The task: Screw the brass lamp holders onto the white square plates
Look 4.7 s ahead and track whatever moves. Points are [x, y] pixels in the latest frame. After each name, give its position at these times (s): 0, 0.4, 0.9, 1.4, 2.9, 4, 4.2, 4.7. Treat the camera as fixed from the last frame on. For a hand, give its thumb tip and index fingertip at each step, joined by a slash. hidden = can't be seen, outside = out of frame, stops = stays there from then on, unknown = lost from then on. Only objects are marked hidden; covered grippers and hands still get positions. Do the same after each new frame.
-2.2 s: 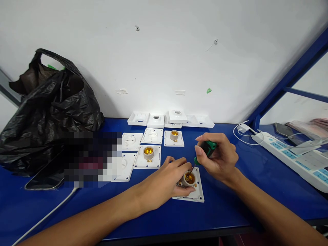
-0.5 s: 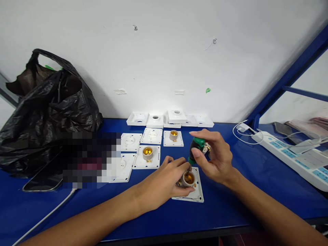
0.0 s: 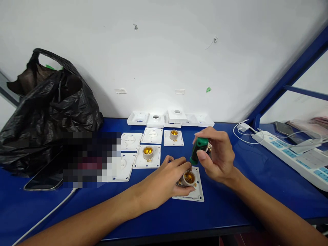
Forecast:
green and black screwdriver: [197, 152] [197, 152] [195, 153] [198, 152] [194, 151] [211, 134] [208, 136] [205, 139]
right hand: [195, 152]/[196, 138] [196, 153]/[199, 138] [197, 151]/[197, 138] [194, 151]/[198, 138] [198, 148]/[189, 135] [203, 128]/[208, 118] [199, 134]/[201, 125] [195, 137]/[195, 129]

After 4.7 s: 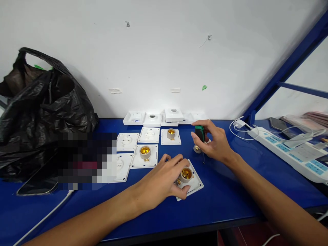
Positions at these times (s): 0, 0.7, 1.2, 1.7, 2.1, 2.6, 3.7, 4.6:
green and black screwdriver: [200, 137] [212, 142] [209, 147] [207, 150] [201, 152] [202, 153] stops
brass lamp holder: [186, 175] [188, 179] stops
white square plate: [187, 180] [188, 186] [186, 186] [188, 188] stops
left hand: [187, 190]/[187, 173] [195, 189]/[184, 179] [190, 196]/[187, 173] [197, 194]/[184, 180] [196, 194]/[193, 174] [196, 194]/[190, 177] [197, 193]/[192, 177] [197, 192]/[194, 175]
right hand: [191, 135]/[191, 127] [213, 127]/[219, 120] [207, 135]/[214, 126] [200, 140]/[208, 130] [192, 147]/[199, 135] [193, 148]/[200, 135] [194, 150]/[203, 138] [192, 152]/[202, 139]

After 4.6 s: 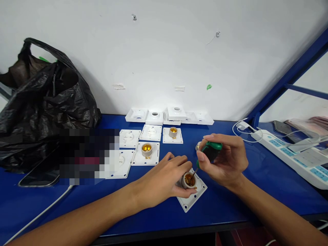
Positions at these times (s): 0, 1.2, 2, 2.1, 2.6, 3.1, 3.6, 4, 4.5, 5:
right hand: [196, 151]/[208, 138] [190, 158]/[193, 141] [193, 152]/[198, 140] [194, 151]/[199, 140] [198, 150]/[204, 141] [199, 150]/[203, 143] stops

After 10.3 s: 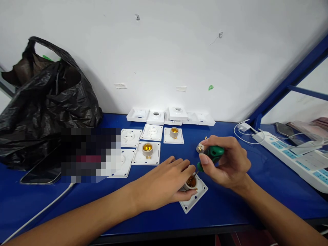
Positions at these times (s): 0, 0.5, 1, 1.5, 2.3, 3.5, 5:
left hand: [196, 194]/[194, 179] [195, 194]/[194, 180] [195, 193]/[195, 179] [195, 193]/[194, 180] [194, 193]/[192, 181] [194, 193]/[191, 183] [193, 192]/[190, 185]

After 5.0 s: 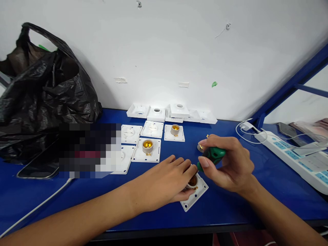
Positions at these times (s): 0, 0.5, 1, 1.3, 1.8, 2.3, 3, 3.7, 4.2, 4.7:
right hand: [198, 156]/[199, 148] [198, 157]/[196, 150] [198, 156]/[200, 149] [199, 156]/[200, 149] [200, 156]/[201, 149] [200, 156]/[200, 150] [198, 159]/[197, 151] [198, 162]/[196, 155] stops

